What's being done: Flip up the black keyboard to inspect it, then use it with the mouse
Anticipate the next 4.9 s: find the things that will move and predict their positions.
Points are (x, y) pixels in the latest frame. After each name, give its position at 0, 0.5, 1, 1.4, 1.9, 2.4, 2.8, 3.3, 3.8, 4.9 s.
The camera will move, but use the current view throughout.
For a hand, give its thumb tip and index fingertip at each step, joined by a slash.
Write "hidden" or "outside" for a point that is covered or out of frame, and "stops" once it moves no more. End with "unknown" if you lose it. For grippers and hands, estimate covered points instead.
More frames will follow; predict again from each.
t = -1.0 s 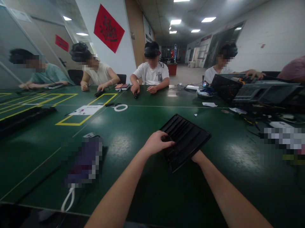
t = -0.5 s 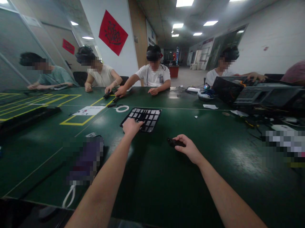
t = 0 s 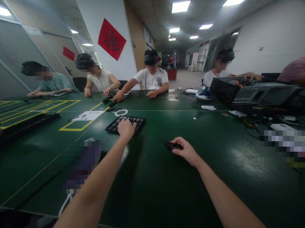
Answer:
small black mouse-like device: (173, 146) (178, 141) (243, 133) (242, 136) (247, 138) (247, 138) (247, 138) (224, 129) (209, 134) (206, 132)
left hand: (135, 123)/(129, 124) (147, 138)/(144, 139) (147, 138)/(145, 139) (148, 138)/(145, 139) (160, 145)/(160, 139) (172, 162)/(173, 145) (171, 159)/(171, 145) (146, 140)/(141, 139) (144, 142)/(144, 143) unknown
right hand: (173, 151)/(174, 144) (177, 144)/(179, 140) (238, 134)/(244, 132) (241, 133)/(248, 130) (215, 148)/(214, 142) (212, 149)/(211, 139) (241, 140)/(253, 135) (222, 131)/(226, 128) (214, 137)/(209, 132) (210, 131)/(206, 129)

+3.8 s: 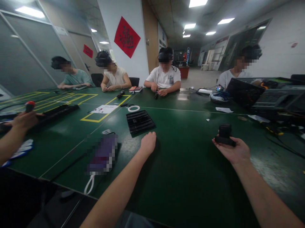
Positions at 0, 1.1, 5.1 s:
right hand: (230, 140)/(224, 134) (226, 134)/(220, 131) unknown

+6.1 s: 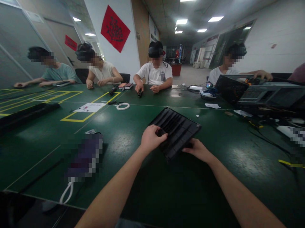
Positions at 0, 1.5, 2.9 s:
black ribbed plastic panel (keyboard): (174, 132) (133, 127) (133, 127)
left hand: (166, 135)/(160, 133) (180, 152)/(178, 149) (147, 124)/(148, 125)

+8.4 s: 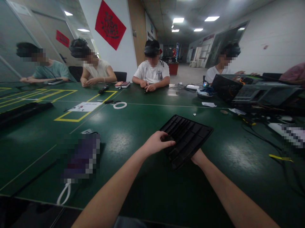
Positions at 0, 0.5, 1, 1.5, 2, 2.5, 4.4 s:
black ribbed plastic panel (keyboard): (185, 140) (155, 116) (125, 117) (125, 117) stops
small black mouse-like device: hidden (178, 140) (176, 141) (180, 138) (236, 117) (241, 135) (193, 131)
left hand: (173, 142)/(169, 138) (150, 121)/(146, 123) (130, 117)/(122, 117) (171, 137)/(170, 138) (173, 137)/(172, 134) (166, 130)/(168, 128) (126, 120)/(122, 120)

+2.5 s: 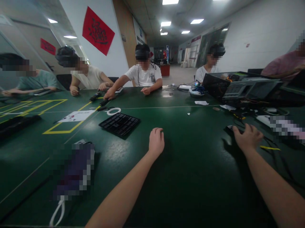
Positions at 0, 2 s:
small black mouse-like device: (233, 130) (188, 131)
left hand: (162, 133)/(163, 130) (121, 127)/(117, 127)
right hand: (234, 127)/(245, 125) (186, 133)/(189, 126)

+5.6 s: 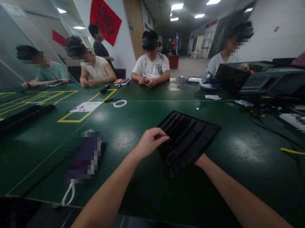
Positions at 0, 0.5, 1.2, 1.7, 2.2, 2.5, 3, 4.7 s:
black ribbed plastic panel (keyboard): hidden hidden (182, 140) (182, 142) (177, 136) (135, 112) (122, 117) (122, 117)
small black mouse-like device: hidden hidden hidden hidden hidden (177, 137) (177, 137) (258, 133)
left hand: (168, 138)/(167, 140) (165, 139)/(167, 138) (161, 132)/(160, 132) (171, 142)/(167, 134) (166, 133)/(161, 129) (137, 114)/(131, 115) (139, 109)/(137, 109) (155, 125)/(156, 125)

